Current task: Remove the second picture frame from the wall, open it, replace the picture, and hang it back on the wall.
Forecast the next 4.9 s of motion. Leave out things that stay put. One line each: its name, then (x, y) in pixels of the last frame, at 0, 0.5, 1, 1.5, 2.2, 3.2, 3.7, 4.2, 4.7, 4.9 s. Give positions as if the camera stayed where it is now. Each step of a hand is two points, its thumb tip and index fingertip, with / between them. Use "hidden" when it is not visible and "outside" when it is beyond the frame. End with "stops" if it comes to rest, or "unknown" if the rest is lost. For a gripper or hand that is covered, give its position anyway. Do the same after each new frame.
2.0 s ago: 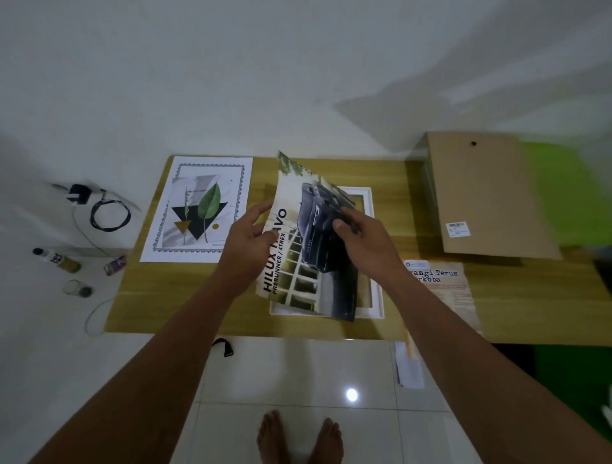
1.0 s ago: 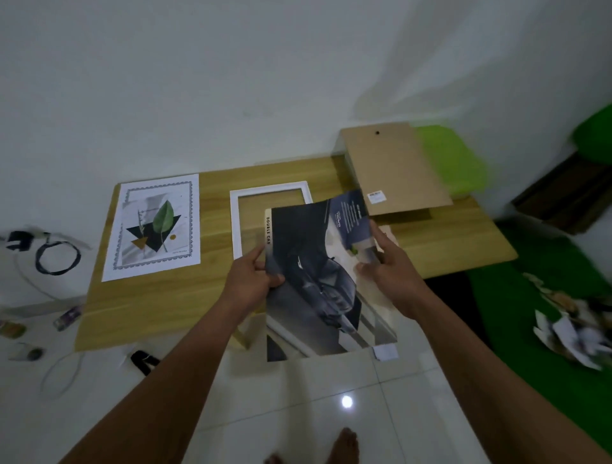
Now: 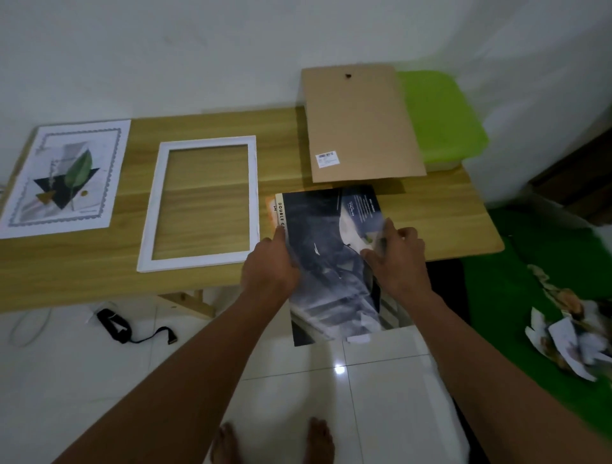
car brochure page: (337, 263) (340, 257) (341, 252) (357, 237) stops
"Document Frame A4" paper sheet: (67, 176) (67, 176) (67, 176) (67, 176) (67, 176) (73, 180) (76, 205) (66, 229) (65, 259) (62, 266)
loose leaf art print: (64, 180) (64, 180) (64, 180) (64, 180) (64, 180) (52, 174) (55, 170) (62, 161) (68, 159) (68, 159)
left hand: (295, 254)/(286, 229) (309, 252)/(298, 230) (317, 250)/(298, 223) (274, 231)/(255, 212) (39, 208)/(39, 194) (55, 200)/(56, 172) (53, 197)/(57, 168) (61, 187)/(65, 159) (64, 186)/(67, 159) (59, 185)/(63, 164)
right hand: (366, 253)/(388, 224) (355, 249)/(366, 227) (356, 241)/(367, 220) (317, 230)/(328, 200) (78, 203)/(86, 177) (93, 226)/(87, 197) (66, 247)/(80, 220) (48, 269)/(66, 235) (34, 289)/(56, 233) (33, 297)/(55, 241)

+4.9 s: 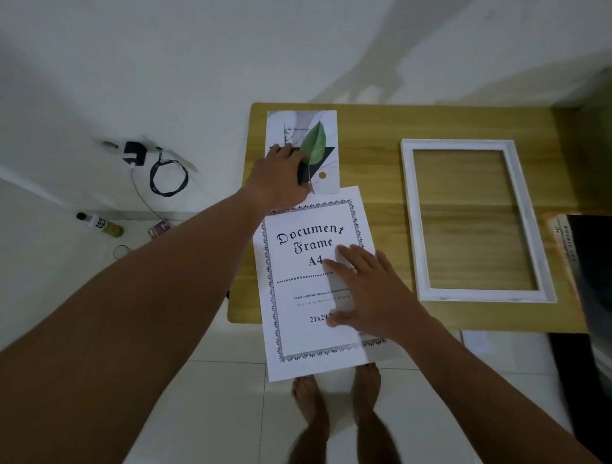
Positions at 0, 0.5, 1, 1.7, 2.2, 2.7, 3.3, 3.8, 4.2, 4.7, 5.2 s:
"Document Frame A4" paper sheet: (318, 277) (323, 288) (320, 285) (346, 275) (419, 267) (473, 273) (469, 243) (469, 225) (463, 216) (460, 213) (458, 208)
left hand: (310, 185)/(302, 158) (304, 188)/(296, 156) (278, 287)/(265, 263) (308, 252)/(322, 245) (369, 272)/(351, 232) (429, 261)/(386, 205) (434, 232)/(420, 196) (441, 213)/(424, 193) (450, 226)/(427, 194) (460, 247)/(427, 197) (470, 258)/(431, 199)
right hand: (325, 319)/(326, 255) (333, 308)/(336, 273) (336, 304)/(362, 265) (341, 272)/(335, 257) (462, 295)/(475, 211) (588, 295)/outside (536, 228)/(544, 195) (513, 220)/(523, 191) (491, 224)/(503, 194) (491, 225)/(500, 194) (494, 248)/(500, 209)

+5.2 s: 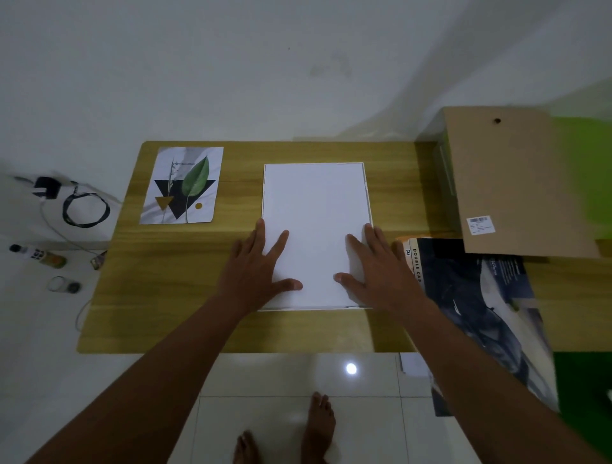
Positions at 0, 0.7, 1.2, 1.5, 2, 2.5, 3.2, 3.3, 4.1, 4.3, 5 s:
brown backing board: (516, 180) (516, 180) (516, 180) (516, 180) (516, 180) (516, 180) (506, 187) (511, 184) (340, 202) (320, 218) (315, 225)
left hand: (304, 282)/(283, 227) (300, 284)/(284, 233) (304, 282)/(287, 230) (298, 274)/(281, 226) (290, 273)/(276, 229) (404, 207)/(392, 177) (476, 209)/(462, 167) (476, 204)/(467, 163) (291, 231)/(276, 176) (270, 244)/(254, 192) (272, 247)/(261, 214)
right hand: (337, 271)/(351, 234) (333, 278)/(342, 244) (334, 286)/(340, 242) (335, 279)/(340, 239) (332, 282)/(346, 240) (457, 225)/(470, 197) (546, 212)/(578, 192) (549, 209)/(583, 190) (370, 236)/(405, 190) (340, 249)/(383, 202) (339, 249)/(363, 226)

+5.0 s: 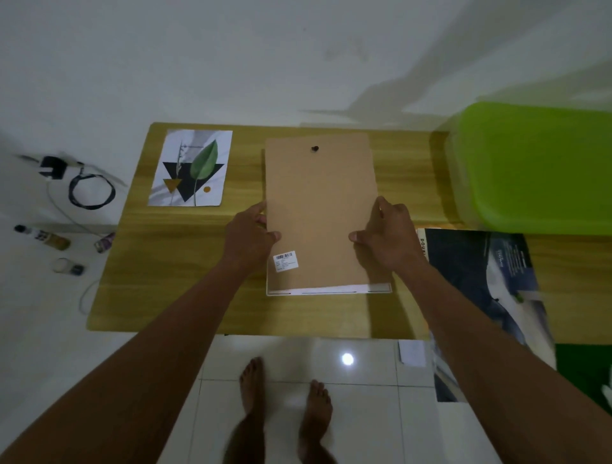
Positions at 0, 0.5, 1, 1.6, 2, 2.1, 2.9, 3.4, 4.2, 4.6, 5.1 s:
brown backing board: (323, 212) (325, 215) (327, 224) (324, 229) (326, 231) (327, 230) (328, 230) (330, 229) (322, 229) (318, 229) (316, 225)
left hand: (281, 232)/(271, 199) (282, 238)/(274, 205) (289, 245)/(280, 224) (300, 241)/(268, 210) (301, 240)/(280, 201) (301, 240)/(281, 201) (298, 239)/(276, 194) (280, 204)/(276, 190) (310, 218)/(277, 173) (314, 230)/(279, 173) (303, 272)/(282, 200)
right hand: (347, 236)/(372, 214) (351, 239)/(380, 208) (352, 255)/(378, 217) (367, 272)/(374, 223) (342, 267)/(368, 220) (341, 266)/(365, 209) (306, 236)/(326, 176) (315, 222)/(360, 173) (325, 219)/(366, 174) (321, 219)/(360, 180) (330, 262)/(350, 210)

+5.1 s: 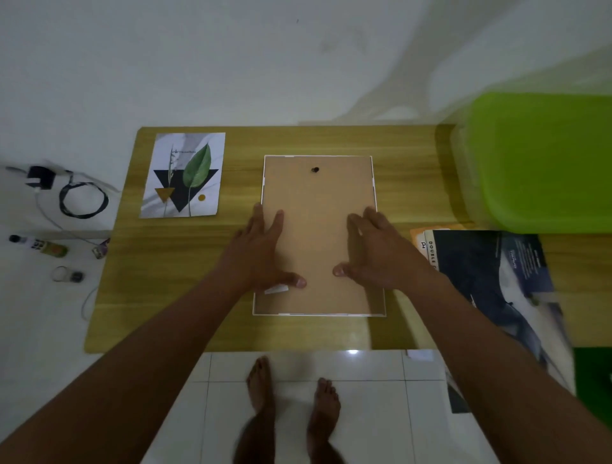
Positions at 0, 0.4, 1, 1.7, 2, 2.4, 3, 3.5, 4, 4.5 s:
"Document Frame A4" paper sheet: hidden hidden hidden hidden hidden hidden (357, 241) (377, 172) hidden hidden
white A4 picture frame: (318, 232) (318, 232) (318, 232) (319, 231) (319, 225) (323, 218) (361, 249) (383, 178) hidden hidden
brown backing board: (318, 232) (317, 229) (316, 229) (319, 231) (320, 224) (335, 215) hidden hidden hidden hidden
left hand: (306, 284)/(281, 208) (316, 301)/(287, 220) (309, 278)/(283, 214) (269, 246)/(279, 218) (273, 238)/(266, 191) (309, 219)/(305, 168) (348, 250)/(371, 204) (295, 199)/(277, 113) unknown
right hand: (335, 272)/(353, 215) (337, 293)/(353, 226) (335, 271)/(352, 231) (339, 268)/(373, 218) (336, 255)/(362, 216) (324, 167)/(322, 145) (394, 217)/(408, 147) (484, 212)/(549, 75) unknown

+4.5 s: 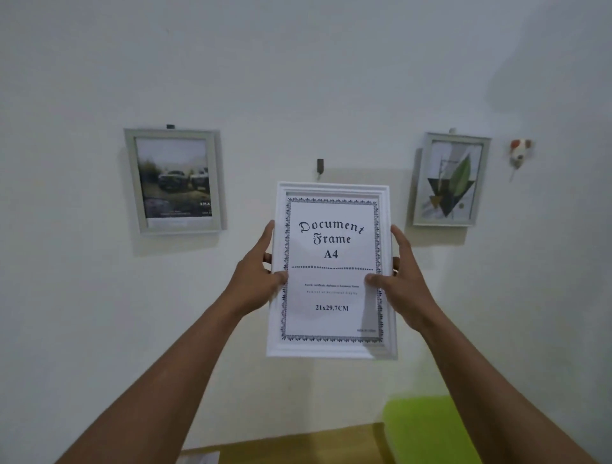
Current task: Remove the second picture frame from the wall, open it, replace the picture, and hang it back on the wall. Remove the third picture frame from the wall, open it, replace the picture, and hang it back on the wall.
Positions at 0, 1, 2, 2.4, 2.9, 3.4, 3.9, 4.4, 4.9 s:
"Document Frame A4" paper sheet: (331, 268) (320, 232) stops
white A4 picture frame: (331, 268) (321, 230) stops
left hand: (287, 272)/(272, 218) (287, 238)/(273, 201) (288, 236)/(275, 202) (290, 236)/(275, 201) (297, 236)/(275, 200) (303, 230)/(283, 195) (408, 221)/(402, 197) (429, 190)/(417, 164) (427, 189)/(424, 159)
right hand: (369, 277)/(392, 227) (347, 231)/(367, 192) (349, 231)/(373, 196) (350, 231)/(373, 197) (350, 233)/(372, 202) (357, 232)/(375, 206) (462, 228)/(473, 204) (470, 198)/(491, 177) (479, 191)/(496, 164)

